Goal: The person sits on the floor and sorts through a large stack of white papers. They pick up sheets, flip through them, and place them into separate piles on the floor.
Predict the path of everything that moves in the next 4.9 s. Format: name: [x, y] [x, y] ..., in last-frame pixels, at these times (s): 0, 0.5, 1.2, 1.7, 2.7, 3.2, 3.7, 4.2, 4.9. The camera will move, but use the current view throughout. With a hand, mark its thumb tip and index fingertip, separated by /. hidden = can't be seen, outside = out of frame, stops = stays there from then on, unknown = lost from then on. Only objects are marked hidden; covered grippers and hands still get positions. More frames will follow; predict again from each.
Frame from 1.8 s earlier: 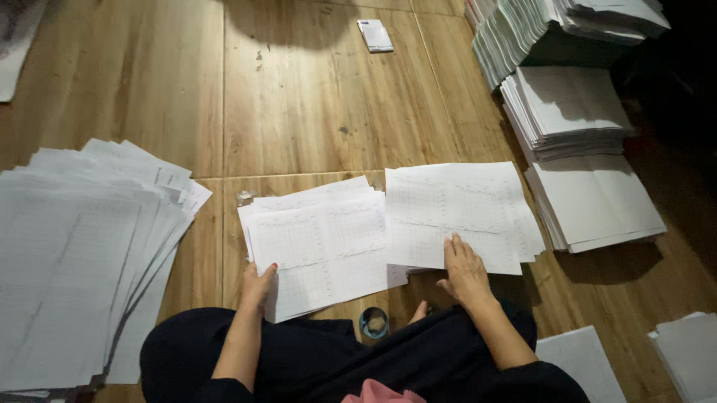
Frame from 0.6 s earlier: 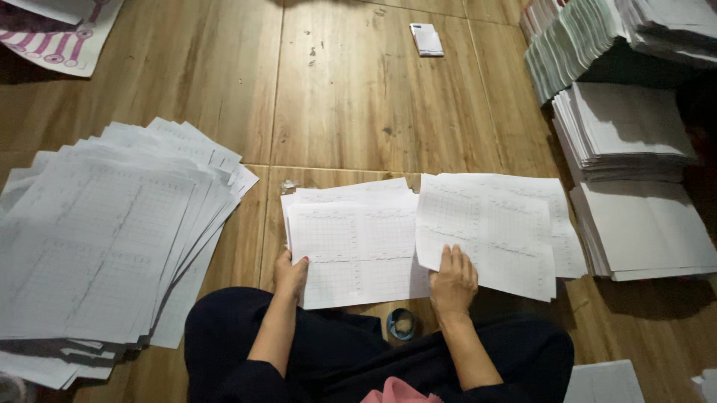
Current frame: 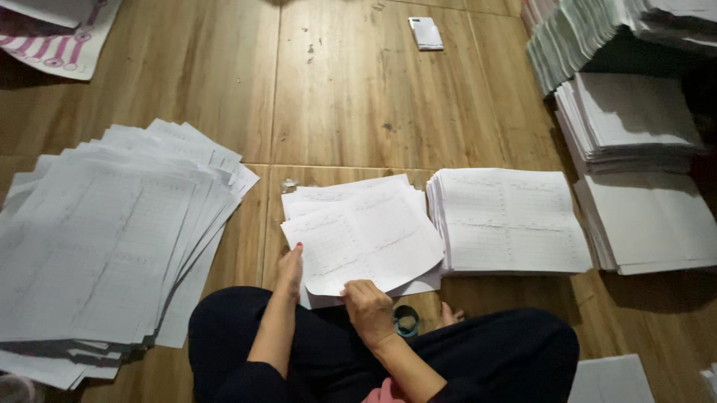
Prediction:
bunch of white printed sheets: [364, 263] [356, 248] [362, 256] [363, 249] [119, 233] stops
white printed sheet: [364, 241] [355, 239] [379, 232] [363, 247] hidden hidden hidden hidden hidden
bunch of white printed sheets: [506, 222] [506, 222] [506, 222] [506, 222] [506, 222] [514, 220] [522, 216] [361, 241] [360, 257]
left hand: [302, 248]/[307, 252] [288, 236]/[304, 243] [303, 261]/[309, 259] [315, 267]/[311, 257] [231, 234]/[205, 231] [384, 252]/[392, 262] [361, 246]/[381, 257] [311, 260]/[311, 250] [313, 272]/[308, 260]
right hand: [345, 296]/[347, 301] [376, 268]/[377, 268] [348, 286]/[333, 274] [323, 317]/[320, 290] [468, 274]/[469, 269] [470, 267]/[471, 267] [495, 255]/[494, 252] [401, 269]/[414, 252] [476, 276]/[474, 272]

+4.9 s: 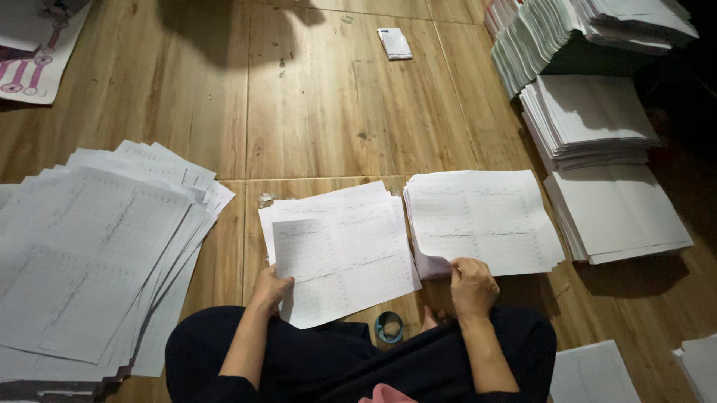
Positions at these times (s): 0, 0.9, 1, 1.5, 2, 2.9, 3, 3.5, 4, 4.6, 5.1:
bunch of white printed sheets: [342, 266] [314, 270] [333, 272] [334, 260] [317, 267] [329, 266] [323, 266] [340, 264] [347, 264] [342, 263] [331, 265]
white printed sheet: [484, 223] [378, 236] [342, 242] [333, 257] hidden hidden hidden hidden hidden hidden hidden
white printed sheet: hidden hidden [481, 221] [477, 220] [372, 247] [329, 264] [322, 264] hidden hidden hidden hidden
white printed sheet: hidden hidden hidden hidden [486, 219] [436, 247] [400, 252] [346, 266] [345, 265] [341, 266] [328, 267]
white printed sheet: hidden hidden hidden hidden hidden [466, 236] [453, 241] [433, 245] [422, 238] [444, 175] [382, 209]
left hand: [295, 285]/[290, 274] [272, 259]/[291, 267] [254, 255]/[292, 258] [294, 277]/[283, 271] [248, 246]/[284, 256] [281, 270]/[281, 265] [271, 260]/[283, 265] [291, 273]/[287, 266] [294, 273]/[284, 265] [286, 273]/[280, 266] [247, 251]/[274, 271]
right hand: [455, 277]/[453, 273] [356, 296]/[343, 284] [325, 309]/[310, 301] [422, 289]/[447, 257] [346, 301]/[333, 289] [394, 286]/[392, 280] [364, 296]/[361, 288] [310, 312]/[317, 315] [410, 249]/[441, 240] [509, 201]/[507, 197] [427, 221]/[423, 217]

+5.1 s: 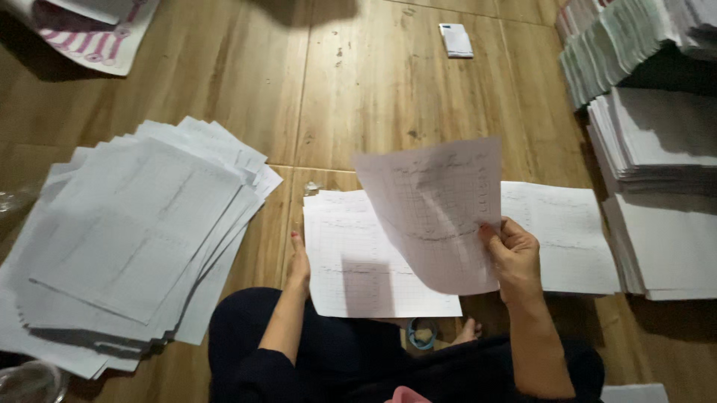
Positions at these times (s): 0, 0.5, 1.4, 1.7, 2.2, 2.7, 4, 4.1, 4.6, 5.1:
white printed sheet: [437, 213] [378, 247] [371, 256] [373, 256] hidden hidden hidden hidden hidden hidden
white printed sheet: [555, 235] [555, 235] [555, 235] [531, 245] [430, 254] [380, 258] hidden hidden hidden hidden
white printed sheet: hidden hidden hidden hidden hidden [536, 239] [460, 257] [425, 259] [377, 276] hidden
white printed sheet: hidden hidden hidden hidden hidden hidden hidden [541, 238] [541, 238] [422, 252]
left hand: [296, 238]/[316, 260] [293, 239]/[322, 256] [329, 261]/[316, 255] [335, 257]/[326, 255] [319, 231]/[339, 246] [328, 262]/[324, 254] [323, 257]/[316, 256] [313, 248]/[313, 255] [327, 259]/[317, 256] [305, 240]/[318, 256]
right hand: [484, 232]/[480, 227] [436, 258]/[438, 251] [478, 287]/[500, 288] [473, 301]/[490, 274] [392, 307]/[376, 287] [457, 288]/[504, 267] [423, 295]/[415, 274] [389, 304]/[378, 284] [453, 285]/[499, 266] [376, 305]/[366, 290]

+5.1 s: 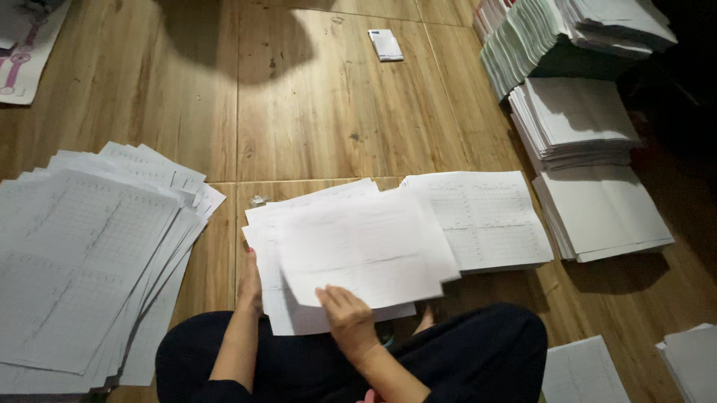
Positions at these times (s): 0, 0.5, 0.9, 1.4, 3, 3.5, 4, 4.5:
bunch of white printed sheets: [334, 275] [334, 267] [331, 260] [324, 257] [64, 259] [58, 277] [51, 301] [51, 301]
white printed sheet: [367, 249] [334, 267] [330, 260] [331, 239] hidden hidden hidden hidden
white printed sheet: hidden [479, 219] [479, 219] [479, 219] [479, 219] [478, 221] [479, 218] [371, 248]
left hand: [254, 255]/[271, 269] [283, 276]/[276, 268] [276, 272]/[267, 265] [276, 270]/[268, 268] [71, 244]/[60, 242] unknown
right hand: [332, 308]/[321, 295] [352, 287]/[359, 272] [398, 249]/[409, 234] [419, 216]/[423, 215] [443, 286]/[460, 244] [455, 283]/[456, 256] [461, 274]/[455, 269] [349, 310]/[348, 309]

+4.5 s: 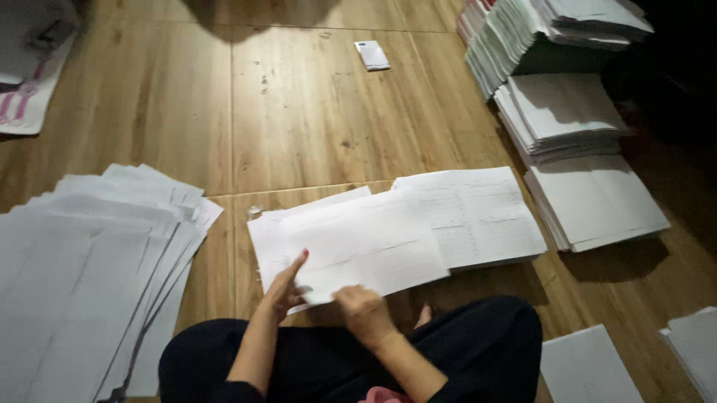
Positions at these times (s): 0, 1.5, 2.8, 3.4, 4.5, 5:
white printed sheet: [361, 246] [330, 255] [330, 259] [332, 256] [332, 259] [306, 266]
white printed sheet: hidden [470, 218] [470, 218] [470, 218] [465, 223] [375, 249]
left hand: [303, 263]/[315, 271] [280, 274]/[279, 286] [291, 285]/[283, 279] [288, 286]/[285, 278] [291, 284]/[281, 278] [251, 263]/[286, 265]
right hand: [343, 308]/[342, 306] [324, 314]/[315, 307] [387, 307]/[382, 274] [377, 300]/[368, 286] [442, 291]/[452, 258] [358, 305]/[347, 290]

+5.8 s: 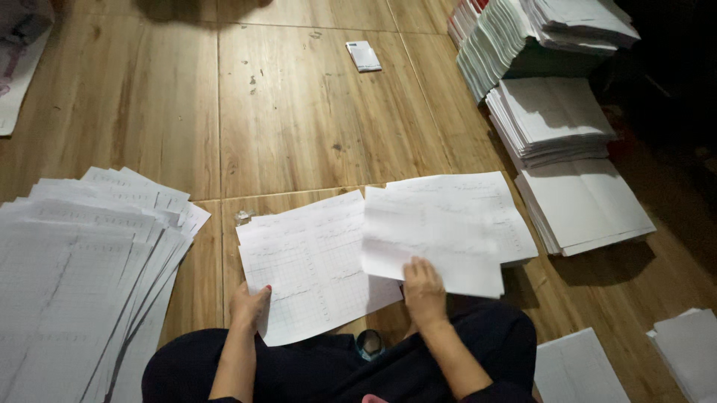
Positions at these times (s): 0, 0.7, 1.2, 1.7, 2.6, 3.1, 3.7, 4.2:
white printed sheet: [431, 241] [327, 260] [330, 263] [330, 262] [317, 266] [318, 274] hidden hidden
white printed sheet: hidden [458, 222] [458, 222] [458, 222] [458, 222] [452, 230] [339, 256] [317, 277]
left hand: [271, 292]/[265, 288] [259, 286]/[264, 289] [261, 285]/[260, 285] [264, 288]/[261, 286] [261, 281]/[264, 293] [271, 288]/[259, 283] [240, 267]/[262, 280] [270, 293]/[264, 286]
right hand: [409, 291]/[407, 271] [333, 307]/[330, 315] [331, 310]/[332, 310] [317, 331]/[325, 324] [301, 344]/[300, 332] [408, 299]/[426, 261] [313, 325]/[303, 314] [403, 294]/[427, 256]

